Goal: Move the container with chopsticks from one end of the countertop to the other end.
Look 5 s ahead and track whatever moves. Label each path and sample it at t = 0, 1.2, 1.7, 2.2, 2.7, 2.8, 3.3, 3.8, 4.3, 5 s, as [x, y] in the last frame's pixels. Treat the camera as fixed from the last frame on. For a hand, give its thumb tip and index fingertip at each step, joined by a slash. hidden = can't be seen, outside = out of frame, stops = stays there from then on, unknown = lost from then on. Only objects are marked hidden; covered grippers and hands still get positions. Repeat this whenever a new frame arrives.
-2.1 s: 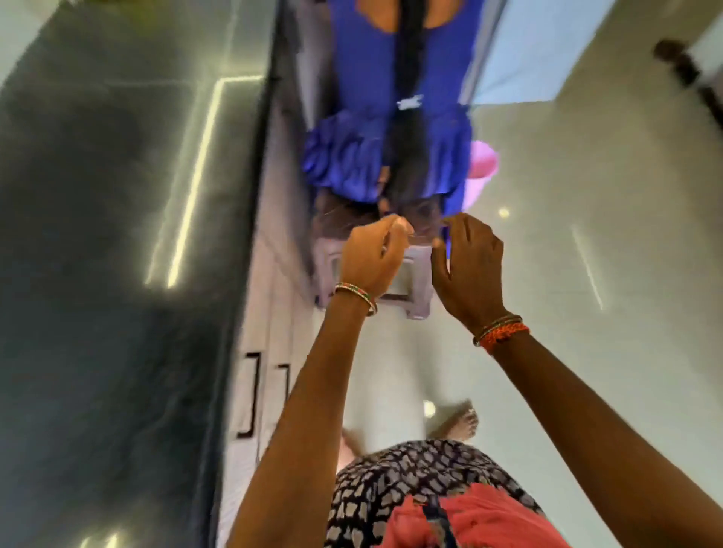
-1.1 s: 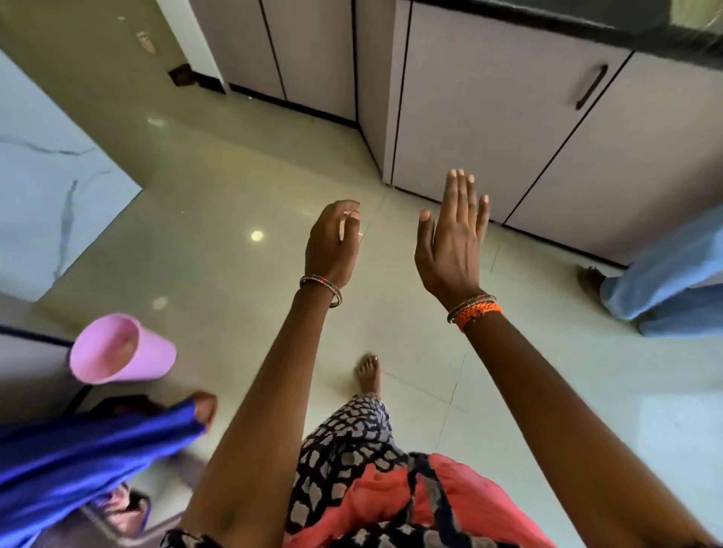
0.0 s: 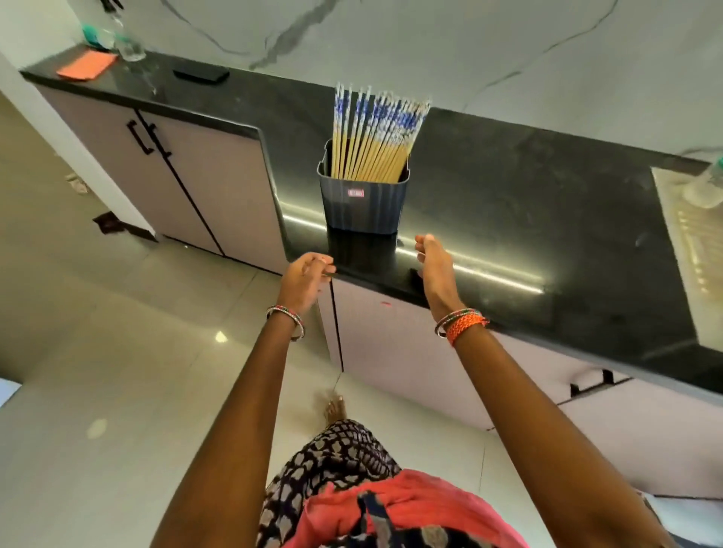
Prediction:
dark gray ribbed chopstick container: [363, 201] [339, 195] [210, 429] outside hidden hidden hidden hidden hidden hidden
left hand: [323, 259]/[336, 262] [283, 175]/[306, 157] [81, 479]/[111, 442] unknown
right hand: [426, 239]/[415, 237] [362, 136]/[339, 160] [177, 335]/[153, 376] unknown

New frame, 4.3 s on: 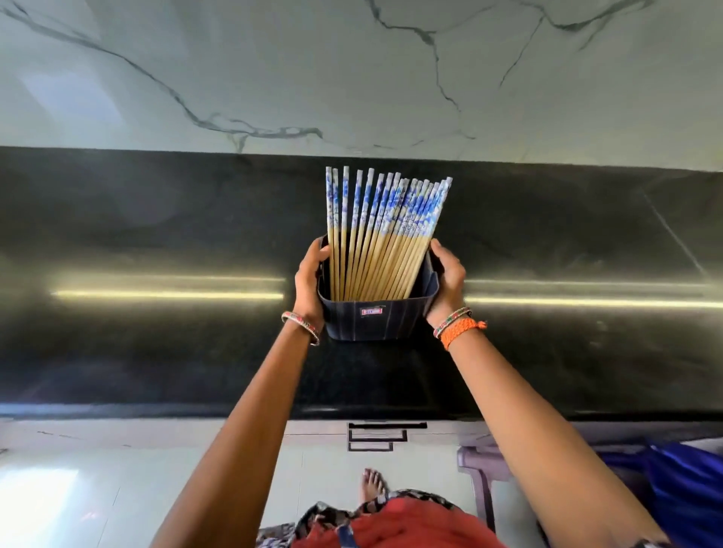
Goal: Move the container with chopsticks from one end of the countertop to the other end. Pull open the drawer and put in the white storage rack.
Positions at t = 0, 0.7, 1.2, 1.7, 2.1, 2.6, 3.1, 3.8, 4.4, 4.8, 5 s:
drawer with dark sides and white bottom: [386, 428] [386, 428] [386, 428] [387, 420] [392, 439] [393, 473] [391, 538] [382, 505] stops
white slotted storage rack: hidden hidden hidden hidden hidden [440, 481] [440, 481] [395, 504] outside outside outside
left hand: [333, 246]/[343, 237] [291, 318]/[311, 309] [367, 437]/[375, 416] [370, 449]/[370, 448] [384, 519]/[386, 512] outside outside [354, 519]/[362, 476] outside outside outside
right hand: [433, 242]/[404, 243] [465, 302]/[459, 292] [396, 439]/[386, 425] [399, 444]/[396, 434] [410, 530]/[394, 521] outside outside outside/[401, 528] outside outside outside

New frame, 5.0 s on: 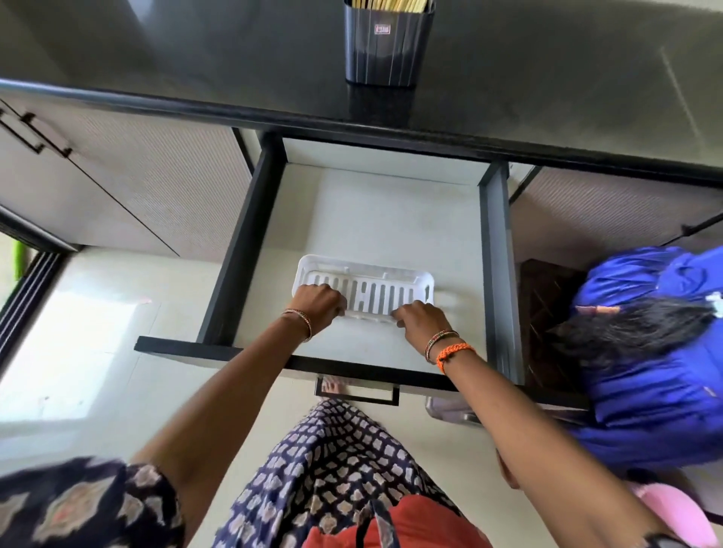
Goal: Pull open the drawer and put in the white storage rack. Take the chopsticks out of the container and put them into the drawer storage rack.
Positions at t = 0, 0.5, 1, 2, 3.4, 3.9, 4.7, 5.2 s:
white slotted storage rack: [363, 288] [363, 268] [362, 265] hidden [367, 264] stops
bunch of blue-patterned wooden chopsticks: hidden hidden hidden outside [374, 266] [367, 264] [367, 256] [365, 240]
left hand: [338, 304]/[342, 308] [347, 284]/[346, 285] [359, 273]/[354, 273] outside/[366, 0] [299, 257]/[302, 250] [298, 266]/[297, 262] [301, 265]/[300, 261] [338, 30]/[349, 7]
right hand: [417, 320]/[398, 318] [420, 296]/[395, 287] [388, 297]/[388, 279] outside [413, 270]/[413, 272] [405, 297]/[379, 273] [373, 258]/[367, 252] outside/[442, 3]

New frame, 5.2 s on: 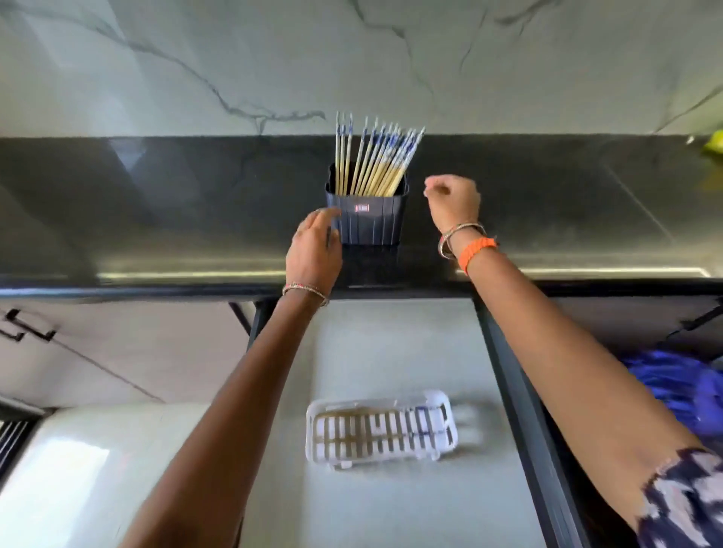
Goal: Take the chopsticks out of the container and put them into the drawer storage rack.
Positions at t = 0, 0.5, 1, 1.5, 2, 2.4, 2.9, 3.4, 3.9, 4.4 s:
bunch of blue-patterned wooden chopsticks: hidden [398, 173] [440, 138] [403, 355] [381, 411] [376, 405] stops
bunch of blue-patterned wooden chopsticks: hidden hidden hidden hidden hidden hidden hidden hidden [405, 174] [462, 135]
left hand: [329, 232]/[336, 210] [336, 197]/[339, 199] [321, 215]/[331, 200] [313, 382]/[310, 368] [305, 428]/[310, 410] [312, 424]/[311, 413] [314, 334]/[312, 313] [345, 218]/[356, 193] [358, 220]/[355, 193] [353, 214]/[351, 163]
right hand: [428, 188]/[418, 192] [396, 151]/[399, 164] [456, 105]/[457, 118] [442, 354]/[443, 357] [409, 432]/[412, 417] [412, 396]/[400, 397] [385, 295]/[379, 292] [426, 161]/[427, 177] [413, 163]/[418, 174] [489, 107]/[482, 122]

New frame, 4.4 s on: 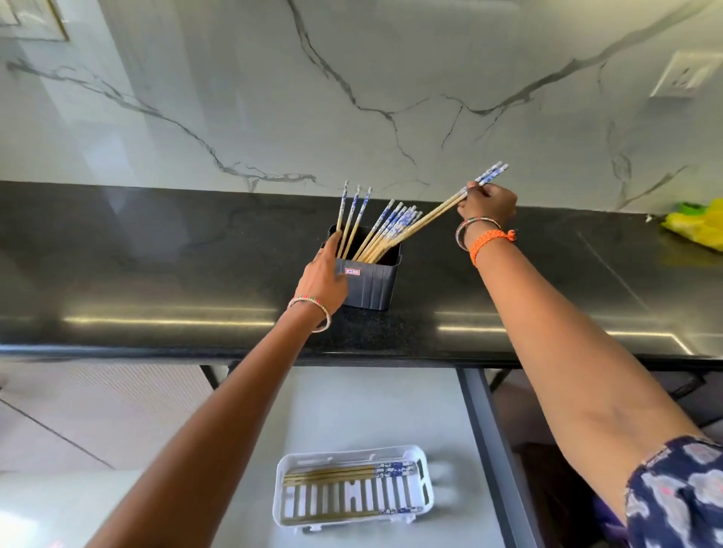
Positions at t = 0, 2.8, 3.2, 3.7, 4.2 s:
bunch of blue-patterned wooden chopsticks: [443, 208] [349, 486] hidden hidden hidden
bunch of blue-patterned wooden chopsticks: hidden hidden hidden [390, 245] [398, 232]
left hand: [335, 279]/[337, 230] [265, 510]/[273, 476] [289, 408]/[294, 386] [319, 269]/[335, 260] [325, 272]/[337, 273]
right hand: [467, 186]/[460, 198] [408, 480]/[395, 488] [397, 372]/[400, 370] [404, 219]/[408, 227] [413, 206]/[411, 212]

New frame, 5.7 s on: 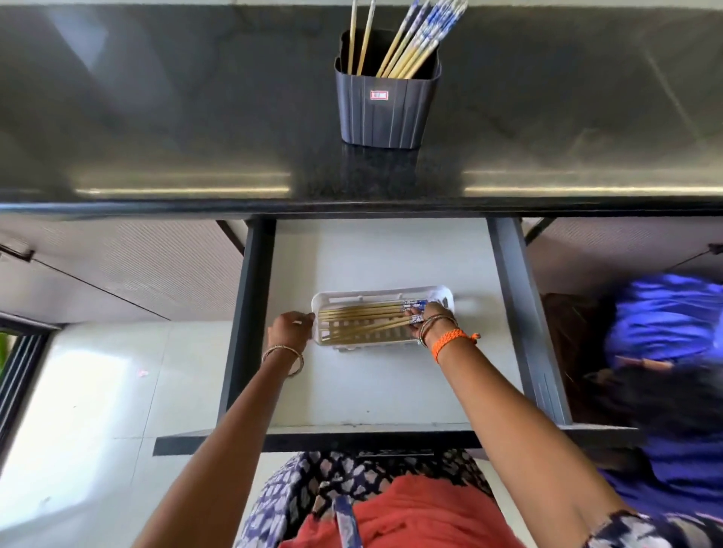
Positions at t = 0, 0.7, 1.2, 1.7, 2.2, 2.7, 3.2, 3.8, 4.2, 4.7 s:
bunch of blue-patterned wooden chopsticks: hidden hidden hidden hidden [425, 46] [436, 38] [482, 109] [390, 305] [378, 314] [381, 327]
left hand: [311, 314]/[316, 326] [312, 317]/[317, 329] [311, 315]/[319, 325] [308, 307]/[312, 303] [341, 87]/[336, 12] [355, 95]/[354, 44] [321, 235]/[313, 206] [319, 317]/[319, 327] [313, 325]/[319, 334] [318, 314]/[325, 325]

